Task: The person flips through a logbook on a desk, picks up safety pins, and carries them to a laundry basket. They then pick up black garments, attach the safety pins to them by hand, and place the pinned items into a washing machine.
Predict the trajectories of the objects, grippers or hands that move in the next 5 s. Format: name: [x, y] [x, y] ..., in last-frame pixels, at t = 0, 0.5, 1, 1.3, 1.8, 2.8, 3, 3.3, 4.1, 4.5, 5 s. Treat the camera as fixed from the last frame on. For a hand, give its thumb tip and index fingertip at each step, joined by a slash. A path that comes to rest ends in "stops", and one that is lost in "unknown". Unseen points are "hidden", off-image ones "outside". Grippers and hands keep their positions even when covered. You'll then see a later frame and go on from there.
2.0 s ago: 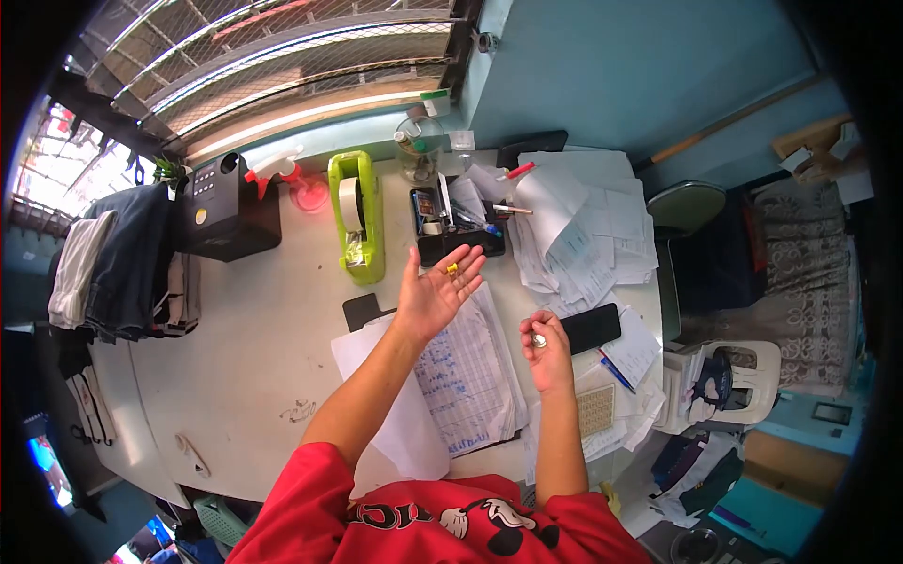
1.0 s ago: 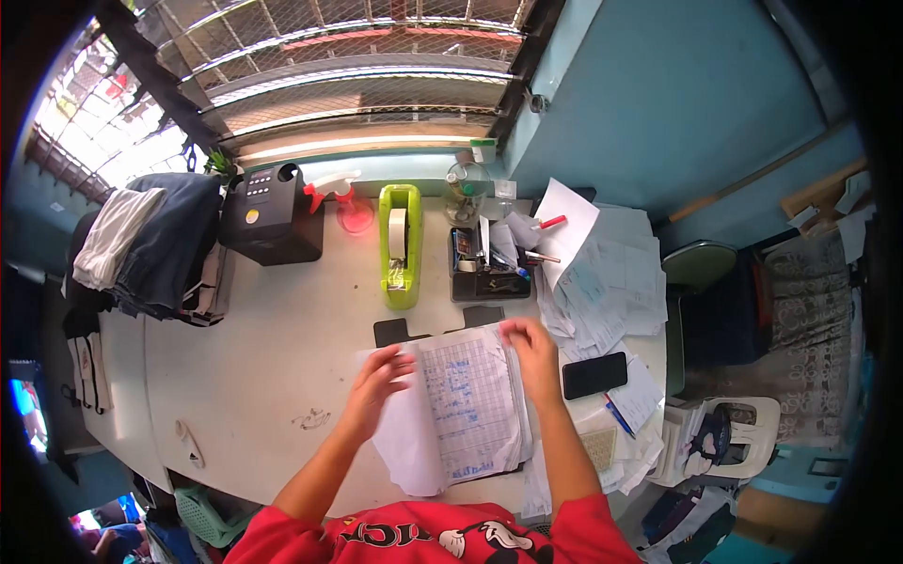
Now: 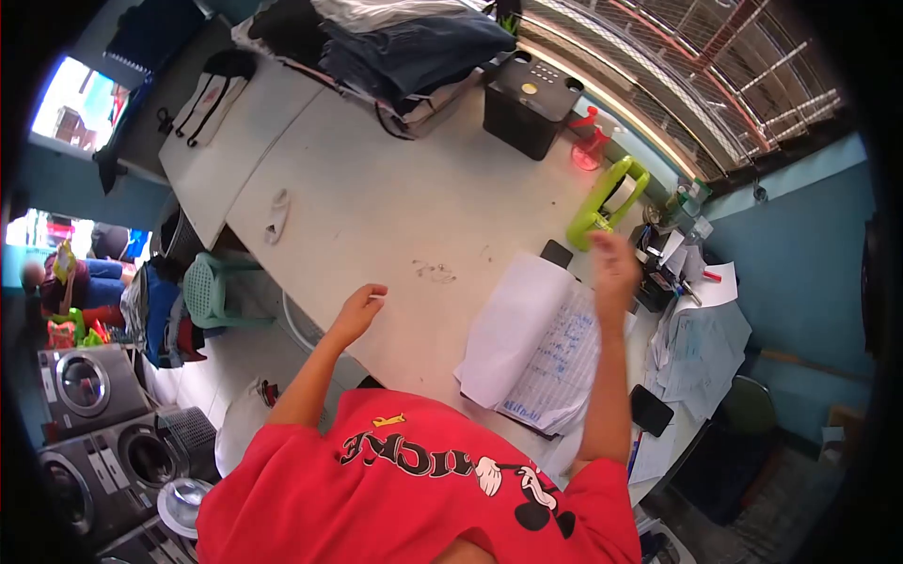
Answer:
bunch of safety pins: [433, 271] [433, 271] hidden hidden hidden [348, 330] [326, 350] [265, 415] [236, 505] [198, 474] [209, 475]
left hand: [380, 301]/[384, 291] [406, 284]/[402, 260] [312, 339]/[318, 321] [312, 339]/[314, 320] [314, 340]/[315, 321] [320, 340]/[316, 326] [301, 361]/[294, 348] [244, 428]/[234, 417] [229, 514]/[219, 509] [191, 483]/[182, 479] [200, 484]/[195, 483]
right hand: [596, 250]/[594, 237] [461, 266]/[472, 245] unknown

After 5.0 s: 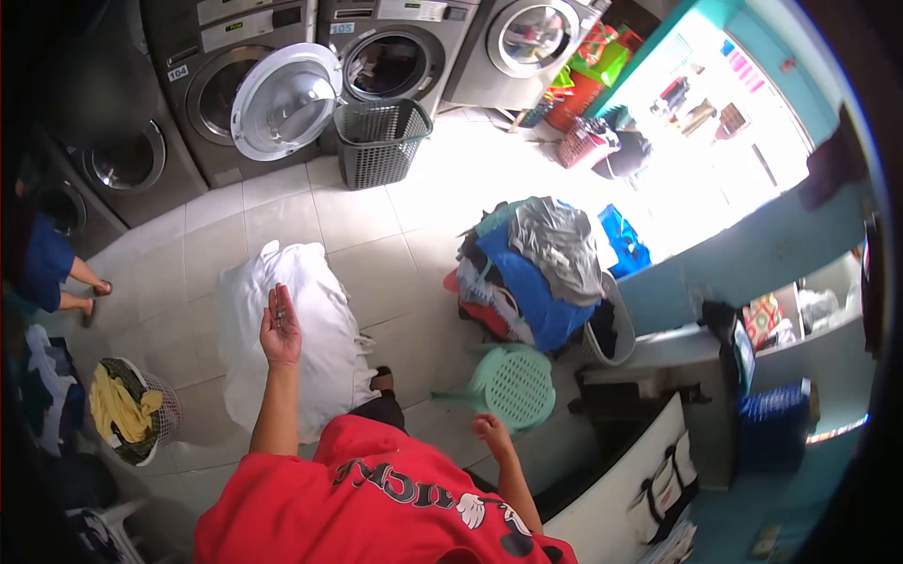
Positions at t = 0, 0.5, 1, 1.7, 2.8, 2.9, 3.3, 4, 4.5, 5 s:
bunch of safety pins: [279, 317] [268, 261] [338, 164] [382, 81] [401, 79] [397, 79] [412, 79] [443, 87] [429, 93] [428, 103]
left hand: [265, 307]/[272, 288] [252, 254]/[253, 236] [322, 156]/[326, 142] [373, 73]/[380, 67] [391, 77]/[388, 72] [388, 78]/[385, 73] [409, 81]/[402, 76] [441, 89]/[431, 87] [427, 95]/[420, 92] [419, 106]/[416, 101]
right hand: [480, 423]/[476, 418] [478, 346]/[478, 345] [514, 218]/[512, 215] [523, 238]/[523, 241] outside outside outside [447, 32]/[446, 36] [436, 72]/[435, 76] [425, 98]/[424, 102]

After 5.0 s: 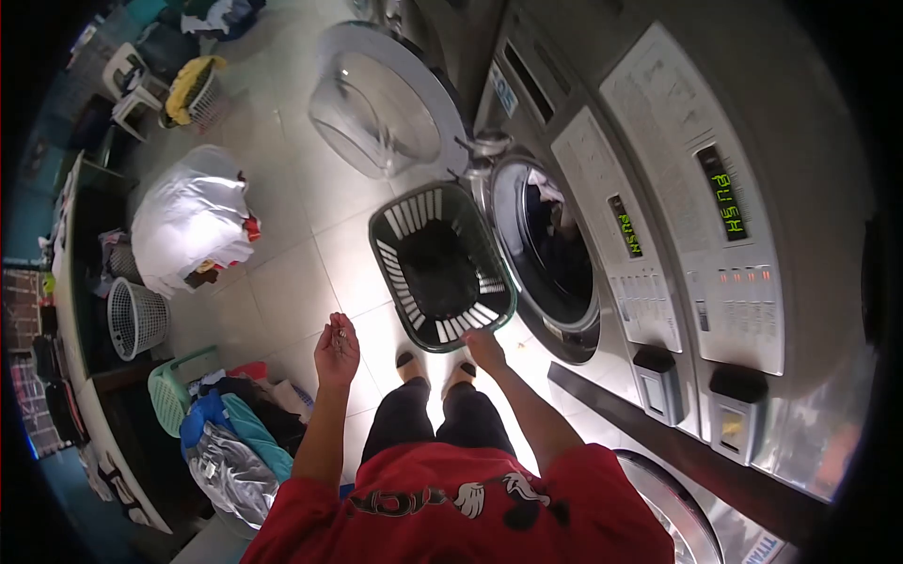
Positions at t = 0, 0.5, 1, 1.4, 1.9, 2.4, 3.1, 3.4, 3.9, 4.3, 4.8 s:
bunch of safety pins: [339, 341] [403, 280] [403, 269] [403, 269] [433, 271] [439, 284] hidden hidden hidden hidden [383, 333]
left hand: [329, 324]/[331, 316] [398, 268]/[400, 267] [402, 254]/[403, 257] [405, 252]/[405, 260] [434, 256]/[434, 262] [429, 276]/[438, 270] [389, 330]/[385, 332] [392, 333]/[391, 331] [389, 330]/[390, 327] [383, 328]/[386, 324] [361, 329]/[370, 320]
right hand: [468, 337]/[464, 336] [475, 312]/[478, 311] [483, 316]/[483, 315] [485, 316]/[485, 316] [470, 327]/[474, 327] [458, 298]/[458, 293] [427, 309]/[423, 306] [429, 310]/[425, 307] stops

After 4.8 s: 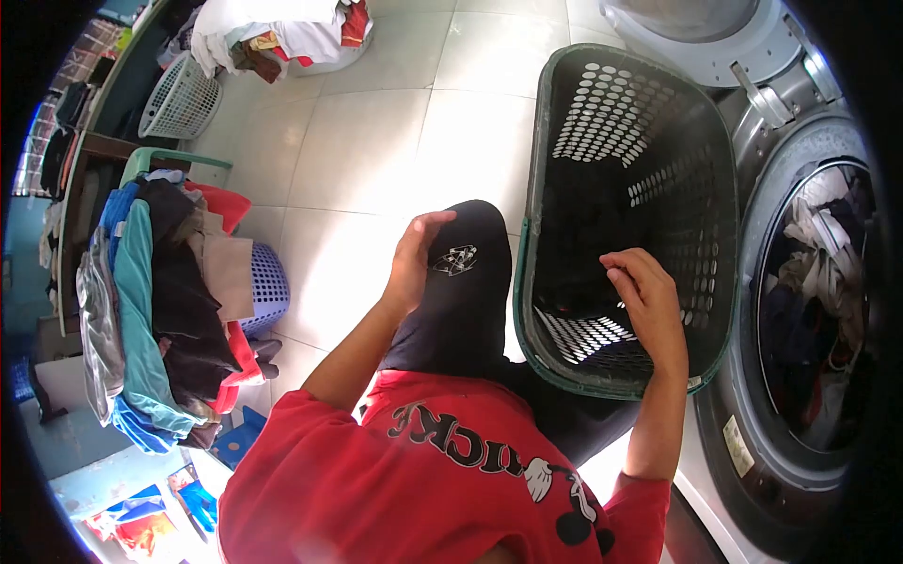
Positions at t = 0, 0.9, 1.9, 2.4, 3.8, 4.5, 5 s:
single safety pin: hidden hidden [436, 270] [441, 232] hidden [738, 302] [753, 280]
black garment: [581, 237] [581, 237] [581, 237] [581, 237] [581, 237] [594, 252] [643, 274]
left hand: [422, 221]/[450, 218] [433, 272]/[431, 260] [434, 271]/[430, 270] [438, 240]/[437, 241] [666, 232]/[666, 219] [653, 209]/[651, 202] [723, 232]/[731, 234]
right hand: [616, 273]/[613, 262] [617, 274]/[614, 261] [616, 276]/[613, 261] [632, 261]/[628, 247] [732, 316]/[738, 314] [729, 319]/[738, 317] [746, 296]/[754, 299]

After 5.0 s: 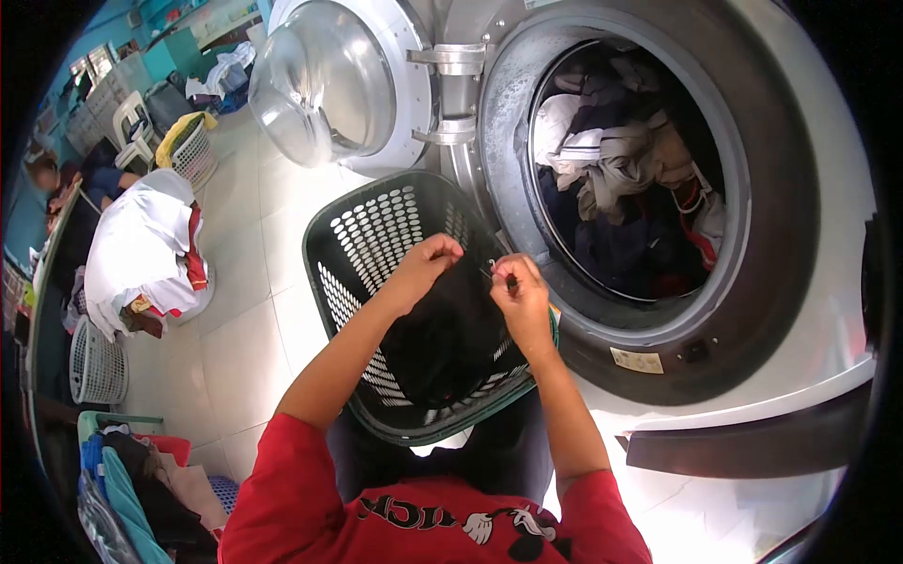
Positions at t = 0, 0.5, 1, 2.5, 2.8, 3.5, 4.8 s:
single safety pin: [492, 265] [475, 270] [474, 265] [511, 259] [505, 260] [508, 256] [498, 263]
left hand: [452, 261]/[459, 256] [456, 279]/[461, 268] [461, 287]/[467, 271] [455, 248]/[454, 246] [467, 262]/[468, 256] [485, 276]/[487, 266] [491, 266]/[487, 263]
right hand: [499, 279]/[505, 275] [486, 283]/[495, 276] [481, 281]/[487, 276] [516, 264]/[512, 271] [507, 269]/[505, 272] [506, 268]/[506, 268] [504, 264]/[503, 262]

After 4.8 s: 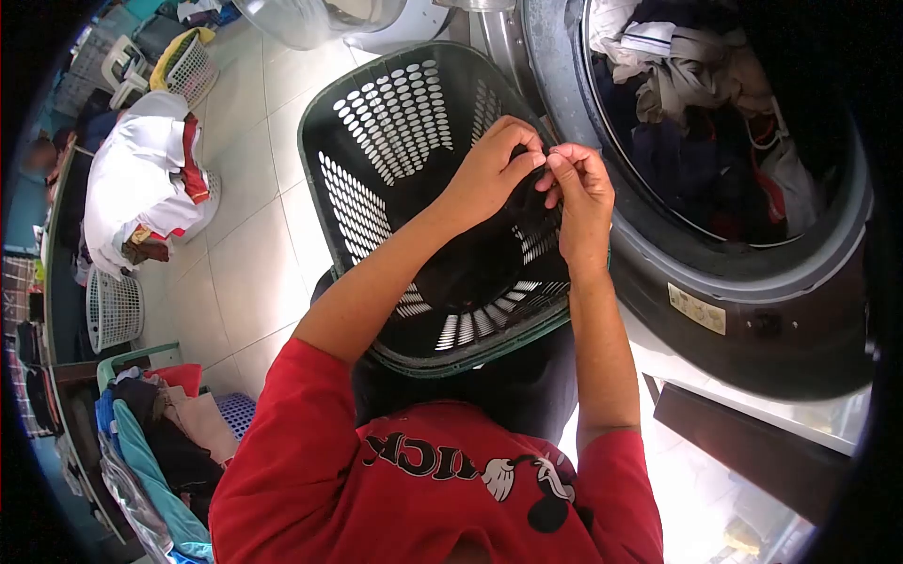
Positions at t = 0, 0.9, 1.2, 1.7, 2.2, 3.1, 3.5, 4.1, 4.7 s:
single safety pin: [546, 154] hidden hidden [545, 176] [531, 174] [529, 178] [528, 178] [527, 174] [548, 171]
black garment: [487, 247] [488, 240] [471, 215] [472, 219] [480, 230] [483, 234] [486, 236] [492, 242] [500, 246]
left hand: [537, 157]/[532, 153] [476, 226]/[470, 213] [462, 154]/[475, 131] [487, 135]/[483, 133] [491, 162]/[499, 144] [492, 155]/[501, 149] [498, 162]/[509, 158] [508, 173]/[519, 163] [540, 178]/[535, 154]
right hand: [555, 156]/[554, 153] [588, 157]/[587, 159] [587, 159]/[583, 161] [553, 166]/[551, 166] [547, 170]/[547, 168] [540, 172]/[542, 170] [540, 172]/[540, 172] [542, 167]/[544, 165] [560, 163]/[563, 162]

